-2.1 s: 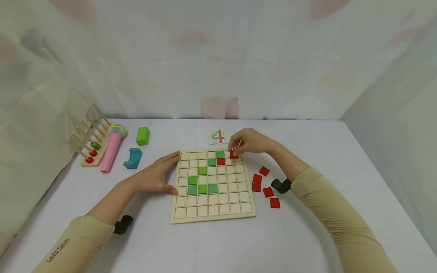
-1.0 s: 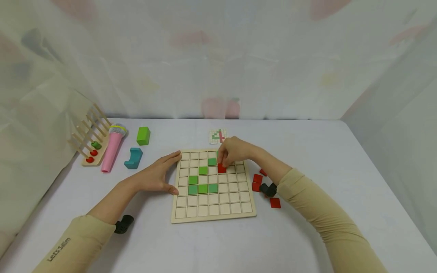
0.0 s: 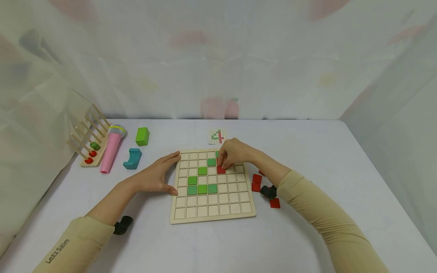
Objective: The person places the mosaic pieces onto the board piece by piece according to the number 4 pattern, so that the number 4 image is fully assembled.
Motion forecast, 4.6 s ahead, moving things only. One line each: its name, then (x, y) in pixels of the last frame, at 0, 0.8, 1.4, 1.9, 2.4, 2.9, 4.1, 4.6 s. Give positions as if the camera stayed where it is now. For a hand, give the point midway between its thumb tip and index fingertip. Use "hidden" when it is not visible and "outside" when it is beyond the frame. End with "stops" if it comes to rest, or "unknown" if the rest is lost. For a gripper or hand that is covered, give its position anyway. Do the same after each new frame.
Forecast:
red square mosaic tile: (257, 179) (257, 179) (257, 179) (257, 179) (257, 179) (258, 176) (247, 168) (235, 170)
right hand: (216, 168) (226, 159) (246, 160) (252, 173) (252, 179) (253, 178) (241, 168) (228, 169)

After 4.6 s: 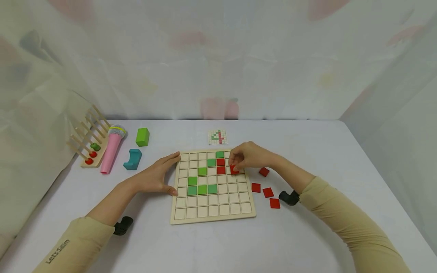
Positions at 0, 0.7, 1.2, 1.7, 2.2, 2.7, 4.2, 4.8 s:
red square mosaic tile: (235, 171) (223, 175) (222, 179) stops
right hand: (228, 169) (218, 172) (216, 176) (217, 177) (217, 178) (227, 171) (252, 189) (249, 179)

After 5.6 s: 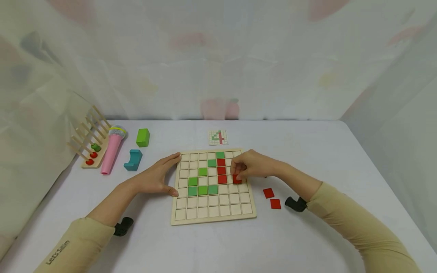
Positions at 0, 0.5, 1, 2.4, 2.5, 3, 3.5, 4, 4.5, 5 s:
red square mosaic tile: (237, 180) (227, 184) (223, 187) stops
right hand: (231, 179) (221, 182) (217, 186) (218, 183) (224, 175) (243, 165) (259, 170) (259, 174) stops

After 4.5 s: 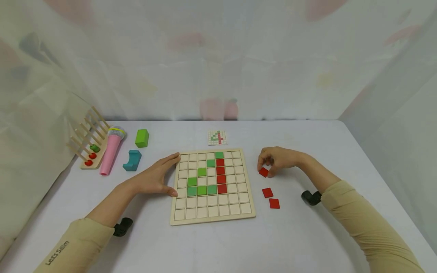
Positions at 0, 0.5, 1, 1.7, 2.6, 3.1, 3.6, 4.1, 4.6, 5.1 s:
red square mosaic tile: (264, 172) (265, 168) (257, 166) (238, 174) (223, 195) (223, 199) stops
right hand: (259, 175) (261, 172) (253, 170) (233, 176) (216, 194) (217, 198) (217, 198) (219, 195) (239, 182) (259, 186)

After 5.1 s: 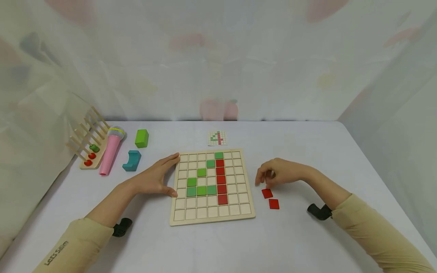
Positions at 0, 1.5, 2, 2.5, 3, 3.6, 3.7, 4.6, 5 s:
red square mosaic tile: (267, 193) (267, 191) (263, 186) (251, 183) (237, 191) (225, 205) (225, 205) (224, 211) (224, 211)
right hand: (258, 186) (261, 194) (259, 188) (245, 183) (230, 190) (220, 203) (219, 204) (218, 210) (218, 209)

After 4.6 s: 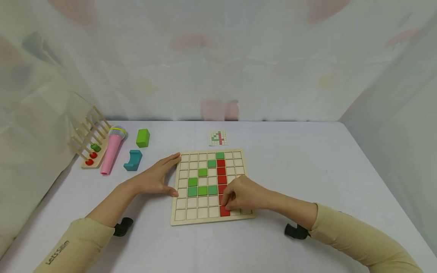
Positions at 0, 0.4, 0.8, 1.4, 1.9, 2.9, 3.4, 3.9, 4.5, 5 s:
red square mosaic tile: (275, 204) (275, 204) (275, 204) (275, 204) (275, 204) (275, 204) (273, 201) (260, 187) (242, 183) (233, 186)
right hand: (220, 210) (220, 209) (230, 191) (256, 187) (267, 198) (270, 207) (270, 202) (257, 188) (236, 184) (227, 184)

